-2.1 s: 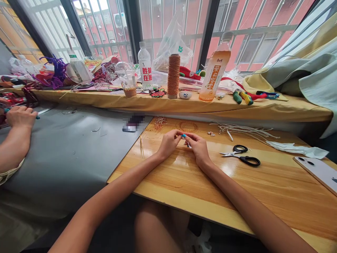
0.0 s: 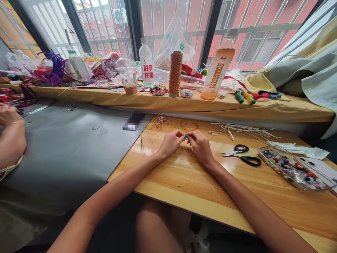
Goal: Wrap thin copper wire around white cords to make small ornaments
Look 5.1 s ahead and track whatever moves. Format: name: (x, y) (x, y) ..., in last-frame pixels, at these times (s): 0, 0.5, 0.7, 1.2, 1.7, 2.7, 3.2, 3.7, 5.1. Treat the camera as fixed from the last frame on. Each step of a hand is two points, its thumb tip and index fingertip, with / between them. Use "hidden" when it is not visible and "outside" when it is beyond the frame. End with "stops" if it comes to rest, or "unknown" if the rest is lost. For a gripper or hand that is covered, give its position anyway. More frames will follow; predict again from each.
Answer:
left hand: (184, 137)/(185, 138) (184, 137)/(186, 139) (185, 138)/(186, 139) (186, 139)/(189, 140) (188, 137)/(187, 140) (178, 131)/(178, 134) (183, 132)/(182, 133) (184, 132)/(183, 134) (183, 134)/(182, 136)
right hand: (188, 136)/(185, 138) (188, 135)/(185, 138) (189, 135)/(186, 138) (190, 140)/(184, 141) (194, 139)/(189, 139) (192, 136)/(190, 139) (192, 133)/(192, 134) stops

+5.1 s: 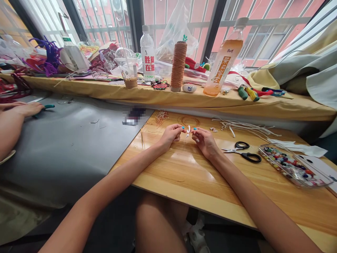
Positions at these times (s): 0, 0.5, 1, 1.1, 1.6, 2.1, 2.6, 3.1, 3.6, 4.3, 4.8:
wire-wrapped white cord ornament: (188, 131) (186, 133) (184, 143) stops
clear tray of colorful beads: (292, 166) (292, 166) (290, 164) (290, 164) (320, 164) (275, 158) (225, 126) (214, 126) (211, 125) (211, 121) (215, 121)
bunch of white cords: (245, 127) (245, 127) (245, 127) (245, 127) (245, 127) (245, 127) (245, 127) (245, 125) (249, 124) (256, 123) outside
white tissue: (299, 148) (299, 148) (299, 148) (299, 148) (299, 148) (299, 148) (299, 148) (299, 148) (299, 148) (313, 145) (325, 139)
left hand: (186, 129)/(184, 132) (185, 133)/(184, 134) (189, 137)/(185, 142) (185, 129)/(185, 132) (204, 126)/(202, 119) (219, 130)/(215, 128) (207, 113)/(207, 110) (208, 127)/(205, 123) (205, 136)/(215, 132) (202, 129)/(212, 120) (164, 137)/(169, 126)
right hand: (193, 130)/(196, 132) (202, 125)/(197, 129) (290, 171)/(315, 159) (286, 172)/(311, 160) (312, 173)/outside (275, 171)/(297, 153) (217, 133)/(233, 123) (245, 135)/(241, 121) unknown

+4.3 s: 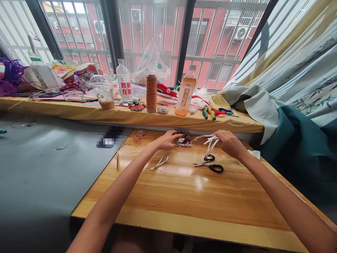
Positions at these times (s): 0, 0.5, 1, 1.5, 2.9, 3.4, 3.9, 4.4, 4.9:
wire-wrapped white cord ornament: (159, 164) (159, 164) (159, 164) (159, 164) (159, 164) (159, 164) (159, 164) (159, 164) (164, 157)
clear tray of colorful beads: (183, 139) (185, 139) (185, 139) (185, 139) (193, 143) (191, 143) (189, 142) stops
bunch of white cords: (215, 139) (276, 99) (222, 144) (232, 151) stops
white tissue: (254, 154) (261, 151) (223, 155) (226, 153) (278, 163) hidden hidden hidden hidden
bundle of thin gold wires: (118, 162) (118, 162) (118, 162) (118, 162) (118, 162) (118, 162) (118, 160) (119, 158) (128, 165)
left hand: (177, 146)/(185, 137) (140, 158)/(145, 147) (137, 159)/(141, 149) (138, 162)/(142, 152) (189, 147)/(187, 143) (184, 143)/(185, 139) (157, 151)/(152, 154) (126, 167)/(126, 166) (142, 145)/(138, 151)
right hand: (216, 141)/(212, 140) (279, 96)/(263, 98) (224, 146)/(224, 136) (237, 156)/(230, 155) (289, 166)/(286, 157) unknown

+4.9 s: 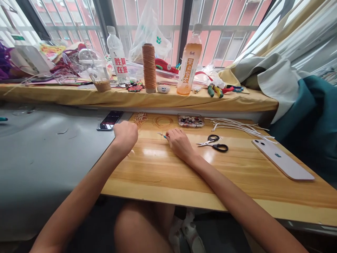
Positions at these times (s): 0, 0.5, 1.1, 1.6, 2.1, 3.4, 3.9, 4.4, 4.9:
wire-wrapped white cord ornament: (165, 136) (167, 132) (160, 127) (162, 130) (148, 121) (152, 119) (152, 122) (156, 126) (154, 125)
black-handled scissors: (213, 143) (213, 143) (213, 143) (210, 145) (190, 147) (172, 144) (176, 136) (172, 143) (174, 143)
bundle of thin gold wires: (128, 145) (121, 141) stops
left hand: (141, 125)/(137, 131) (165, 125)/(165, 131) (163, 126)/(163, 127) (163, 129)/(167, 126) (148, 124)/(149, 119) (152, 123)/(156, 122) (151, 123)/(154, 120) (156, 126)/(157, 124) (153, 125)/(156, 123)
right hand: (166, 136)/(166, 137) (169, 132)/(167, 133) (180, 133)/(177, 130) (213, 144)/(212, 145) (193, 149)/(198, 151) (167, 148)/(176, 152) (171, 134)/(173, 144) (166, 145)/(177, 152) (169, 145)/(181, 153)

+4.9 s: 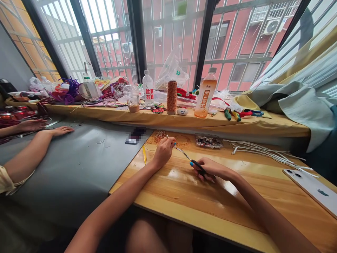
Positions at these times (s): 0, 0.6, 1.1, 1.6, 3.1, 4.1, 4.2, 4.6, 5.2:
wire-wrapped white cord ornament: (173, 144) (176, 144) (175, 144) (176, 145) (179, 150) (179, 152) (179, 152) (178, 147) (189, 154)
black-handled scissors: (193, 163) (191, 163) (190, 162) (190, 162) (190, 165) (188, 164) (188, 165) (193, 164) (220, 166)
left hand: (173, 144)/(176, 142) (178, 146)/(180, 145) (177, 146)/(179, 144) (177, 146)/(179, 145) (176, 147)/(178, 146) (177, 147)/(179, 147) (177, 147)/(179, 148) (175, 144)/(177, 142) (187, 150)/(186, 150)
right hand: (189, 164)/(199, 174) (187, 164)/(198, 174) (188, 163)/(197, 174) (187, 162)/(196, 173) (187, 168)/(198, 177) (188, 166)/(197, 176) (188, 166)/(197, 176) (196, 169)/(202, 174) (179, 162)/(178, 152)

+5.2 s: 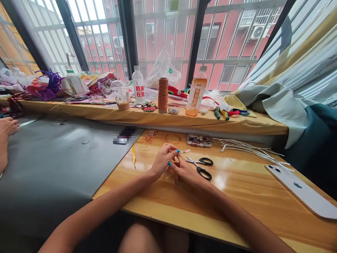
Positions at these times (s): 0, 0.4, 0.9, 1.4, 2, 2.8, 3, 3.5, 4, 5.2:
wire-wrapped white cord ornament: (179, 153) (182, 152) (178, 149) (181, 152) (180, 140) (183, 151) (181, 152) (184, 146) (182, 147) (175, 153)
left hand: (177, 148)/(176, 149) (179, 154)/(180, 155) (170, 146)/(173, 146) (174, 155)/(177, 155) (173, 148)/(175, 148) (180, 155)/(182, 155) (183, 154)/(183, 157) (173, 152)/(181, 151) (171, 152)/(179, 151) (168, 170)/(176, 161)
right hand: (168, 162)/(168, 151) (179, 150)/(173, 145) (185, 153)/(180, 153) (195, 146)/(194, 148) (190, 148)/(194, 141) (187, 148)/(184, 149) (185, 151)/(180, 148) (189, 145)/(187, 151) (190, 145)/(189, 149) (178, 168)/(175, 162)

